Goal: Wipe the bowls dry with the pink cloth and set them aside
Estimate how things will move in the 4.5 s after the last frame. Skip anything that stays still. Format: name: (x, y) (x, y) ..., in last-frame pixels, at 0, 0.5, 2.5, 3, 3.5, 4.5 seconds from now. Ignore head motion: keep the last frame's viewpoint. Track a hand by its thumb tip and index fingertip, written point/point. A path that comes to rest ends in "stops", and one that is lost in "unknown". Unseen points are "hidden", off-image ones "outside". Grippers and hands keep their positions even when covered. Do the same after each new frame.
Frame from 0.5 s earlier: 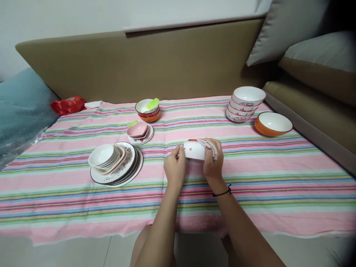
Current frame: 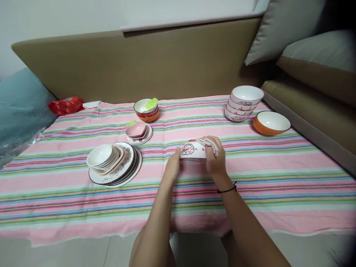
white bowl with red pattern and red foot: (194, 150) (192, 154) (183, 154) (177, 154) (178, 155) (180, 151)
pink cloth: (209, 145) (206, 145) (196, 158) (189, 154) (195, 151) (193, 168)
left hand: (179, 146)/(187, 148) (181, 144)/(186, 143) (186, 147)/(184, 150) (167, 142)/(170, 146) (163, 142)/(167, 146) (170, 139)/(166, 156)
right hand: (209, 146)/(202, 140) (203, 145)/(198, 141) (201, 142)/(189, 140) (188, 158)/(181, 154) (194, 150)/(185, 146) (198, 149)/(187, 152)

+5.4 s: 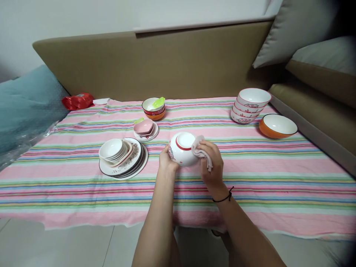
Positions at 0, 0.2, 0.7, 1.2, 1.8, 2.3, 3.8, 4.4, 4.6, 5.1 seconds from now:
white bowl with red pattern and red foot: (184, 149) (185, 150) (179, 150) (183, 148) (192, 152) (189, 156) (199, 149) (189, 153) (185, 153) (184, 150)
pink cloth: (201, 151) (207, 151) (193, 150) (222, 149) (207, 139) (195, 148) (204, 165) (203, 141) (199, 144) (205, 149)
left hand: (171, 144)/(174, 141) (169, 141)/(175, 139) (165, 142)/(173, 137) (167, 136)/(172, 141) (176, 136)/(188, 149) (176, 136)/(185, 151) (178, 134)/(190, 141) (172, 139)/(173, 152) (169, 140)/(170, 150) (165, 141)/(165, 149)
right hand: (203, 156)/(196, 148) (208, 148)/(201, 143) (190, 160)/(184, 143) (236, 142)/(230, 140) (206, 143)/(198, 130) (192, 151)/(188, 136) (211, 147)/(203, 142) (202, 145)/(198, 130) (199, 148)/(197, 131) (209, 140)/(196, 131)

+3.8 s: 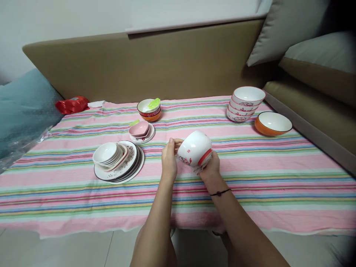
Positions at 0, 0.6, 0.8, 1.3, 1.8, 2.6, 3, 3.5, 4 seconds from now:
white bowl with red pattern and red foot: (195, 150) (185, 154) (181, 154) (180, 152) (177, 153) (182, 157) (185, 155) (184, 158) (186, 160)
pink cloth: (201, 166) (198, 142) (194, 146) (200, 151) (186, 150) (191, 149) (199, 144) (195, 151) (196, 153)
left hand: (172, 137)/(186, 143) (167, 141)/(169, 154) (165, 142)/(166, 152) (161, 143)/(161, 151) (164, 142)/(167, 149) (170, 141)/(168, 155) (170, 142)/(170, 155) (172, 143)/(173, 153) (172, 144)/(173, 154)
right hand: (208, 147)/(199, 143) (198, 146)/(193, 131) (194, 149)/(192, 133) (204, 141)/(192, 132) (181, 160)/(177, 141) (188, 157)/(186, 138) (197, 152)/(197, 132) (190, 157)/(185, 138) (193, 156)/(187, 140)

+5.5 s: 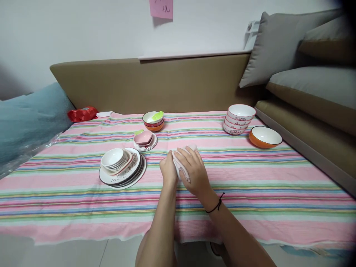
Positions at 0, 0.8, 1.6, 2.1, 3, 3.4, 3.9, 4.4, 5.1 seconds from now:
white bowl with red pattern and red foot: (180, 165) (182, 165) (188, 159) (188, 162) (182, 162) (184, 160) (187, 155) (188, 164) (182, 156)
pink cloth: (182, 162) (185, 158) (196, 174) (198, 165) (194, 154) (201, 149) (197, 168) (194, 154) (194, 161)
left hand: (172, 151)/(173, 160) (170, 151)/(172, 162) (168, 147)/(170, 161) (173, 147)/(177, 159) (169, 149)/(169, 161) (169, 149)/(169, 160) (167, 147)/(172, 157) (182, 151)/(181, 166) (164, 147)/(165, 158)
right hand: (179, 170)/(173, 154) (182, 164)/(177, 149) (202, 152)/(190, 150) (201, 153)/(193, 149) (191, 158)/(187, 142) (200, 150)/(193, 140) (204, 151)/(194, 146) (193, 154)/(187, 144) (202, 152)/(195, 140)

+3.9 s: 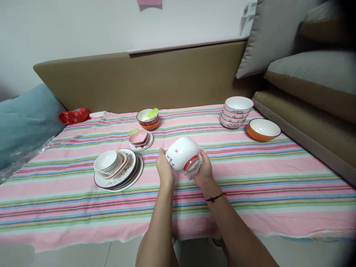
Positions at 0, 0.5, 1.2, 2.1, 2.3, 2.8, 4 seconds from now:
white bowl with red pattern and red foot: (184, 154) (184, 163) (178, 156) (184, 154) (186, 154) (191, 159) (181, 161)
pink cloth: (194, 167) (190, 153) (191, 160) (194, 168) (195, 170) (202, 156) (186, 154)
left hand: (161, 148)/(168, 157) (178, 151)/(178, 166) (158, 147)/(161, 158) unknown
right hand: (201, 149)/(191, 144) (189, 153)/(183, 143) (197, 150)/(190, 138) unknown

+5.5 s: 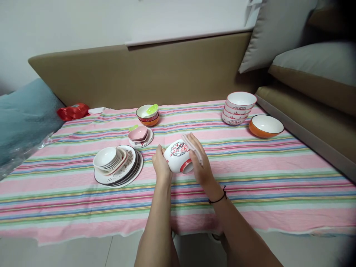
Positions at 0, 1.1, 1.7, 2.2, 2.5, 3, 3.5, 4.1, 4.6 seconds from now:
white bowl with red pattern and red foot: (179, 156) (179, 159) (181, 153) (191, 158) (180, 159) (179, 154) (182, 151) (185, 157) (185, 160)
pink cloth: (193, 148) (185, 153) (194, 167) (201, 146) (182, 153) (189, 154) (192, 150) (196, 146) (191, 147)
left hand: (160, 145)/(162, 157) (165, 145)/(169, 158) (158, 146)/(161, 159) (181, 144)/(178, 161) (167, 143)/(171, 153) (166, 143)/(172, 147) (164, 141)/(172, 151) (163, 142)/(174, 158) (169, 144)/(175, 160)
right hand: (190, 151)/(187, 136) (182, 160)/(177, 143) (202, 145)/(193, 140) (205, 145)/(195, 139) (182, 160)/(171, 153) (186, 165)/(180, 167) unknown

